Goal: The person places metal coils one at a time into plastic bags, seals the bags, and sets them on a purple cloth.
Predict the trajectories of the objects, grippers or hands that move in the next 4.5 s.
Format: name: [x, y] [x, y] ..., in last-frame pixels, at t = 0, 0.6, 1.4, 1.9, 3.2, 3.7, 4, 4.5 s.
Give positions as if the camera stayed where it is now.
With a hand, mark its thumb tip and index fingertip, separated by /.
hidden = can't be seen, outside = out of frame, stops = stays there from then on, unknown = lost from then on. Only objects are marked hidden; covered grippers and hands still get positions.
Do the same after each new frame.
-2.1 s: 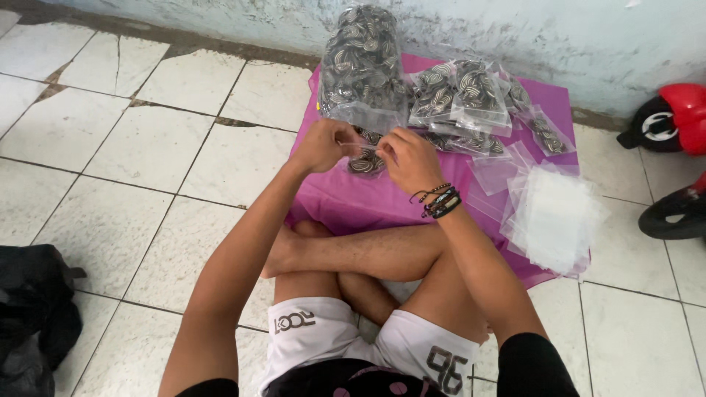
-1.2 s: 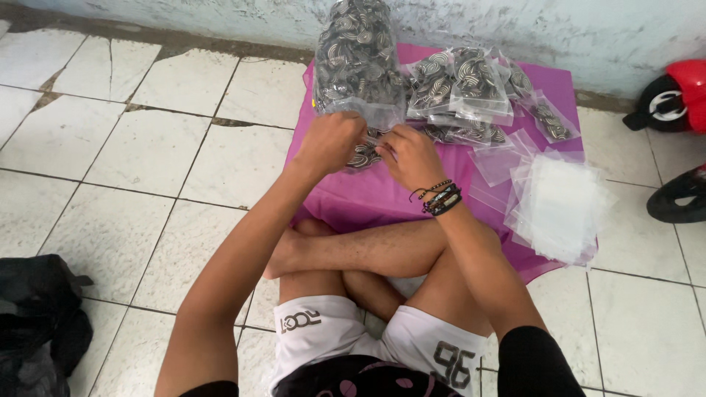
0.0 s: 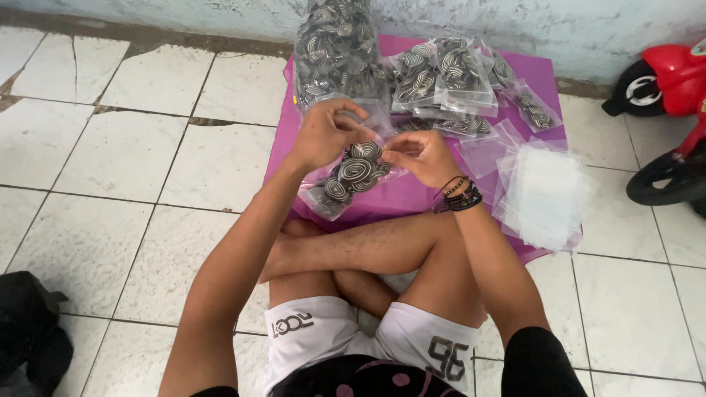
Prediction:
clear zip bag filled with metal coils: [347, 179] [342, 178] [319, 177] [320, 176] [325, 193] [328, 190] stops
left hand: [371, 139]/[368, 117] [372, 140]/[370, 110] [375, 155]/[375, 145] [370, 160]/[370, 147] [363, 170]/[370, 155] [374, 173]/[375, 155] [380, 172]/[381, 152] [381, 157]/[368, 147]
right hand: [381, 156]/[383, 150] [378, 154]/[381, 153] [367, 167]/[382, 165] [370, 170]/[380, 170] [370, 181]/[372, 185] [372, 193]/[370, 191] [368, 197]/[373, 197] [373, 203]/[377, 212]

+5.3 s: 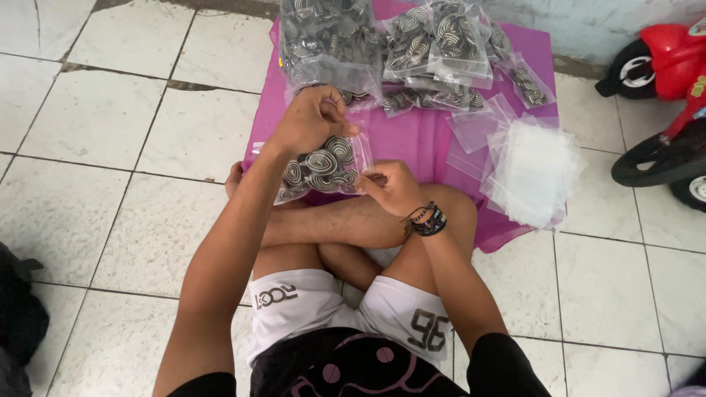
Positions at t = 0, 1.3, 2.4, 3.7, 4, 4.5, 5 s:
clear zip bag filled with metal coils: [316, 168] [377, 132] [555, 69] [508, 93] stops
clear zip bag: hidden hidden hidden [533, 163] [534, 169] [442, 146] [367, 148]
left hand: [355, 136]/[344, 116] [385, 146]/[372, 135] [342, 135]/[332, 127] [340, 137]/[333, 132] [340, 139]/[334, 133] [338, 132]/[332, 127] [330, 125]/[323, 120]
right hand: [354, 180]/[355, 184] [374, 158]/[384, 132] [553, 75]/[568, 90] [505, 202]/[534, 186] [520, 199]/[520, 197] [488, 150]/[488, 146] [399, 143]/[410, 122]

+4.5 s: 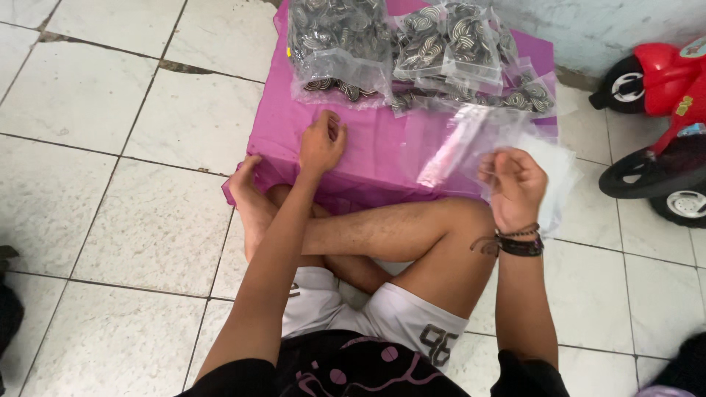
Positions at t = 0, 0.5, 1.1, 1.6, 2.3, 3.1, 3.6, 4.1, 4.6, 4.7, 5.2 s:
clear zip bag: [452, 149] [372, 145] [372, 144] [367, 144] [361, 146] [359, 140] [358, 141] [358, 139] [355, 145] stops
left hand: [343, 127]/[338, 121] [336, 120]/[329, 113] [337, 119]/[327, 111] [330, 115]/[323, 110] stops
right hand: [499, 157]/[498, 152] [406, 142]/[418, 122] [406, 144]/[415, 141] [407, 142]/[414, 143] [395, 155]/[400, 142] [394, 145]/[400, 144] [396, 144]/[398, 141] [396, 144]/[399, 140] [389, 152]/[391, 140] [389, 154]/[390, 143] [384, 160]/[386, 144]

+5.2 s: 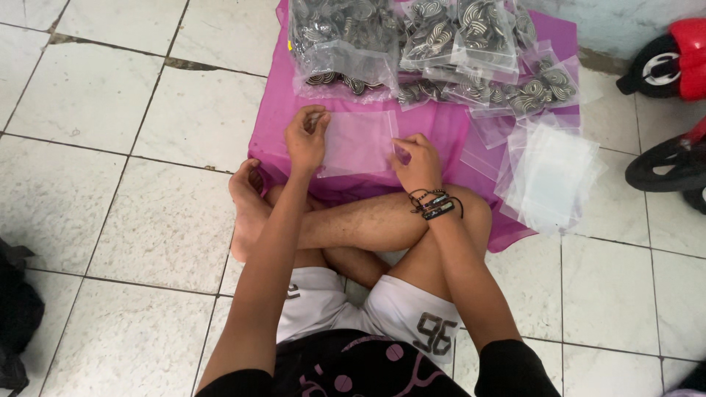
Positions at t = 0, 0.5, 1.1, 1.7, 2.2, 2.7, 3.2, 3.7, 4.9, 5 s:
clear zip bag: [359, 142] [358, 142] [359, 142] [364, 142] [372, 144] [370, 147] [369, 143] [361, 139] [359, 124] [360, 125]
left hand: [329, 114]/[324, 108] [328, 116]/[324, 109] [329, 115]/[325, 109] [332, 118]/[330, 115] [351, 133]/[347, 129] [350, 131]/[347, 129] [348, 133]/[346, 129] [330, 120]/[326, 112] [318, 114]/[322, 94] [317, 114]/[320, 96]
right hand: [389, 157]/[391, 141] [394, 156]/[395, 145] [392, 157]/[399, 142] [405, 150]/[399, 140] [411, 147]/[402, 133] [399, 155]/[401, 146] [392, 140]/[397, 139] [393, 141]/[393, 137] [402, 124]/[409, 124] [400, 127]/[408, 125]

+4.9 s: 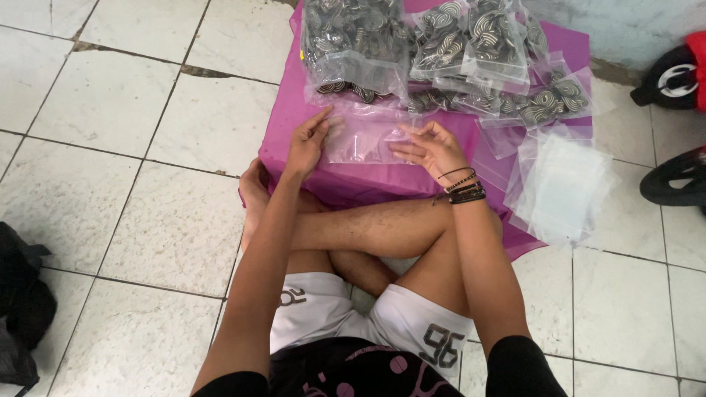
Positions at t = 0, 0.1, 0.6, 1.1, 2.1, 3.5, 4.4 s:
clear zip bag: [368, 133] [369, 134] [373, 127] [374, 129] [348, 154] [321, 143] [320, 140]
striped metal coil: hidden hidden hidden hidden hidden [371, 106] [333, 139]
left hand: [328, 123]/[333, 103] [327, 123]/[330, 105] [328, 126]/[332, 106] [328, 122]/[330, 107] [388, 198]/[399, 115] [351, 149]/[335, 111] [351, 150]/[333, 110]
right hand: [410, 134]/[417, 134] [409, 136]/[417, 135] [416, 134]/[422, 133] [412, 139]/[410, 133] [375, 163]/[374, 137] [367, 109]/[367, 93] [365, 100]/[357, 92]

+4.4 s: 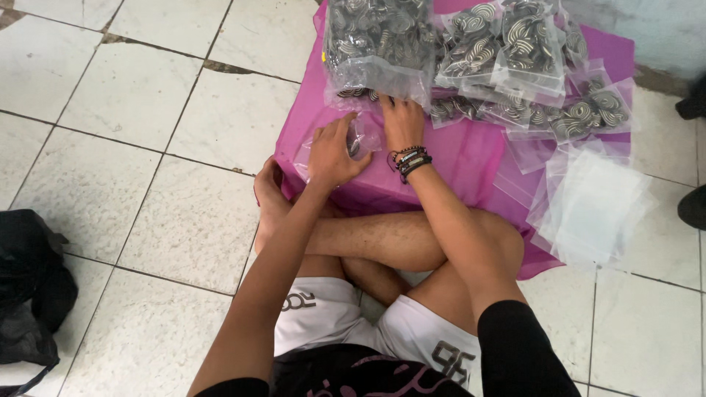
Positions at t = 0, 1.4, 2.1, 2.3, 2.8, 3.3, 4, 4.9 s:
striped metal coil: hidden hidden hidden hidden hidden [380, 106] [363, 140] [363, 146]
right hand: [388, 104]/[380, 96] [370, 116]/[373, 115] [369, 96]/[378, 104] [384, 96]/[383, 98] [389, 99]/[387, 96] [382, 118]/[385, 114] [375, 131]/[373, 121] [370, 112]/[358, 97]

